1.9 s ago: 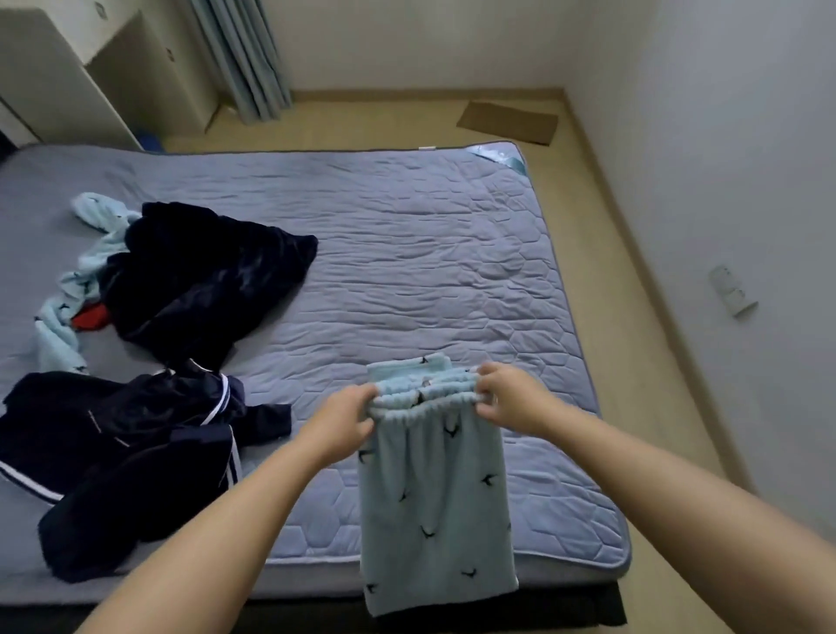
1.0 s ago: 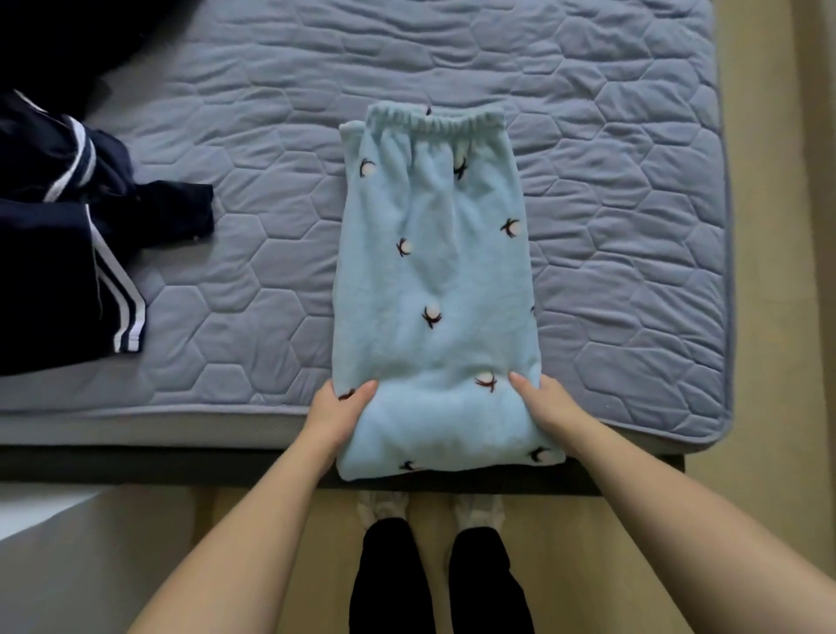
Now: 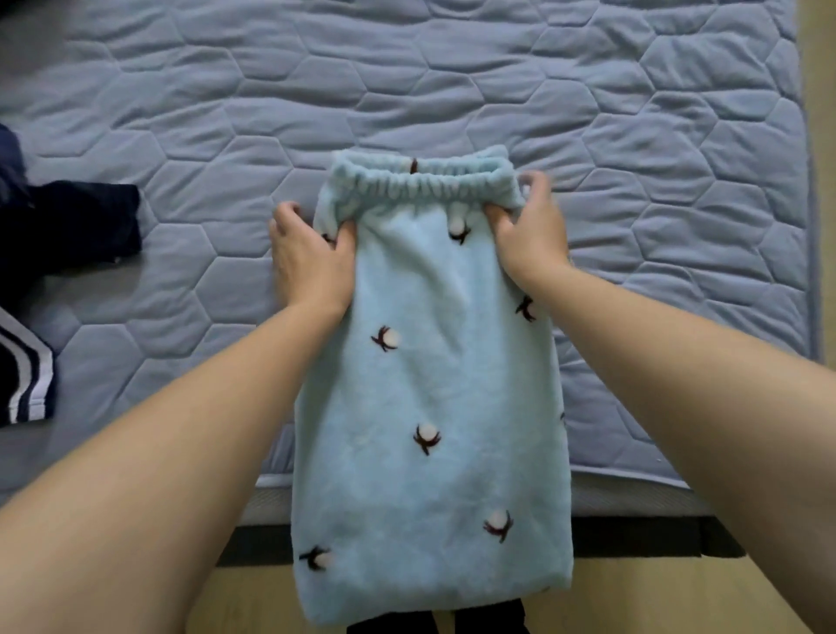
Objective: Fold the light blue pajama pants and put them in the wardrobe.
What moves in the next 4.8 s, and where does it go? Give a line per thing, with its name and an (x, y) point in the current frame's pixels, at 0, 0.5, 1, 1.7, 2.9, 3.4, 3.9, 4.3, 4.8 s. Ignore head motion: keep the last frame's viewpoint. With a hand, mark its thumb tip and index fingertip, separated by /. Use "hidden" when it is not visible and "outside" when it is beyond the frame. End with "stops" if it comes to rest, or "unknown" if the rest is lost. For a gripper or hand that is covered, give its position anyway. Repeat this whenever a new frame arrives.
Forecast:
light blue patterned pajama pants: (431, 386) (427, 380) (427, 383) (492, 570) (429, 322) (449, 345) outside hidden hidden
left hand: (343, 218)/(303, 206) (392, 298)/(390, 236) (355, 509)/(332, 477) outside (400, 317)/(378, 253) (348, 358)/(373, 371) unknown
right hand: (490, 197)/(512, 179) (458, 289)/(461, 238) (518, 495)/(517, 476) (672, 629)/outside (476, 308)/(525, 259) (544, 329)/(516, 339) outside unknown

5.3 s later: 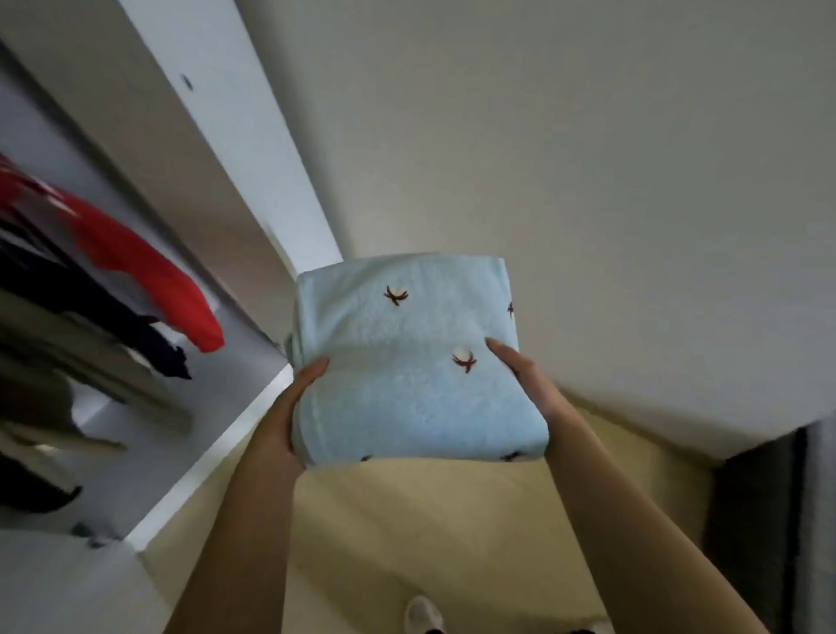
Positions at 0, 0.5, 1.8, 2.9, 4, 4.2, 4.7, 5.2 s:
light blue patterned pajama pants: (411, 359) (43, 386) outside outside outside outside outside hidden
left hand: (328, 365)/(340, 367) outside outside outside outside outside outside outside
right hand: (483, 345)/(463, 354) (137, 332)/(151, 344) outside outside outside outside outside (5, 144)/outside

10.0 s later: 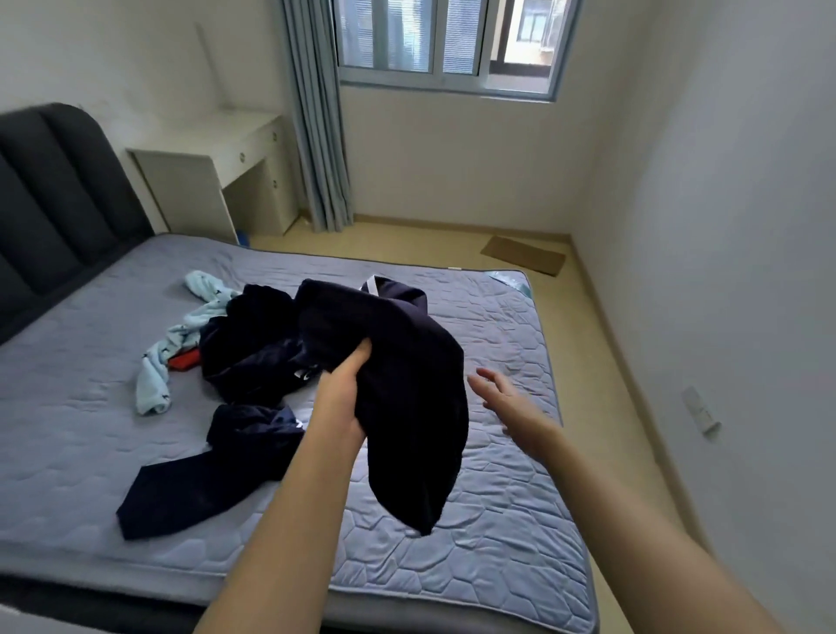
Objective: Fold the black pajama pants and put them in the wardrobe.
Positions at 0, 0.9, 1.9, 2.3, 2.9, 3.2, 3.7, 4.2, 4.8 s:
black pajama pants with white side stripes: (402, 386) (297, 393) (407, 448) (371, 457) (387, 467) (399, 453) (395, 384) (426, 265) (438, 243)
left hand: (377, 337)/(380, 336) (207, 317)/(249, 317) (381, 387)/(392, 354) (348, 380)/(359, 369) (272, 398)/(313, 370) (281, 382)/(335, 382) (305, 190)/(301, 193) (288, 35)/(260, 28) outside
right hand: (468, 371)/(470, 369) (381, 412)/(363, 422) (439, 332)/(421, 354) (426, 425)/(433, 409) (454, 370)/(427, 359) (500, 351)/(467, 355) (555, 268)/(561, 272) (578, 73)/(620, 70) (628, 15)/outside

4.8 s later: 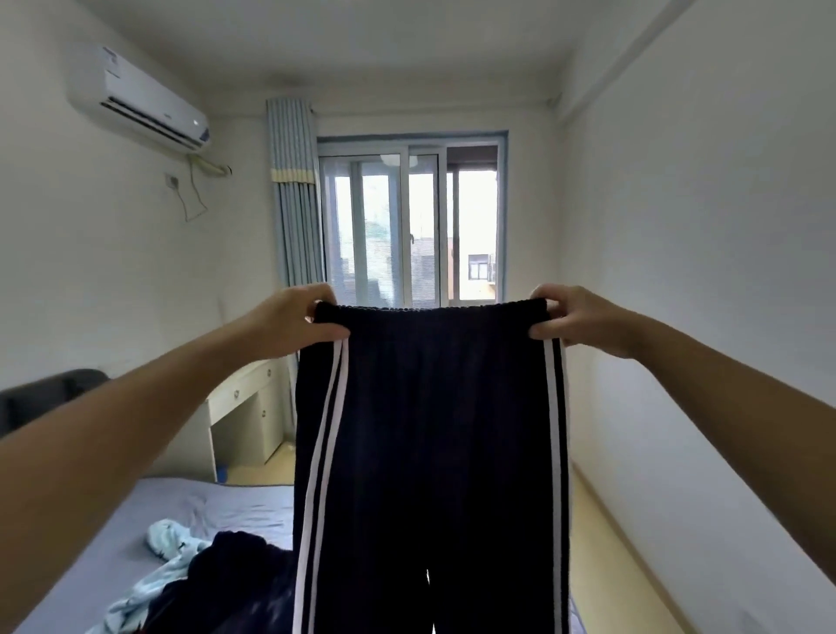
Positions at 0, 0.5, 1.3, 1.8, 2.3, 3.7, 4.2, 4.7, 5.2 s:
black pajama pants with white side stripes: (431, 497) outside outside outside outside (385, 515) (388, 506) (380, 524) (439, 492)
left hand: (346, 334)/(336, 320) (419, 554)/(414, 562) (393, 622)/(390, 566) (403, 581)/(411, 541) (407, 570)/(401, 559) (328, 398)/(309, 377) (353, 365)/(344, 341) (356, 348)/(371, 339) (317, 332)/(351, 345)
right hand: (527, 335)/(523, 319) (449, 570)/(445, 552) (489, 625)/(469, 599) (500, 546)/(477, 532) (513, 556)/(480, 518) (456, 385)/(447, 384) (448, 366)/(455, 348) (431, 354)/(444, 360) (474, 311)/(466, 351)

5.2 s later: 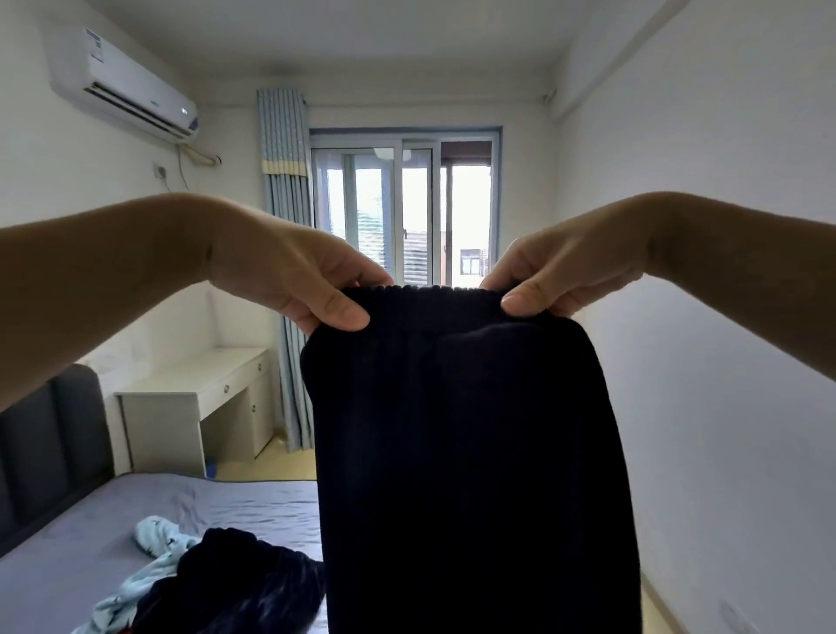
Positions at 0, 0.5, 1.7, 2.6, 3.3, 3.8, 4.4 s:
black pajama pants with white side stripes: (473, 484) (420, 458) (434, 499) (443, 464) outside outside outside
left hand: (353, 328)/(382, 341) (381, 278)/(395, 269) (397, 310)/(387, 305) (421, 386)/(416, 375) outside outside outside
right hand: (506, 309)/(492, 348) (455, 276)/(461, 277) (452, 314)/(455, 308) (476, 395)/(477, 379) outside outside outside

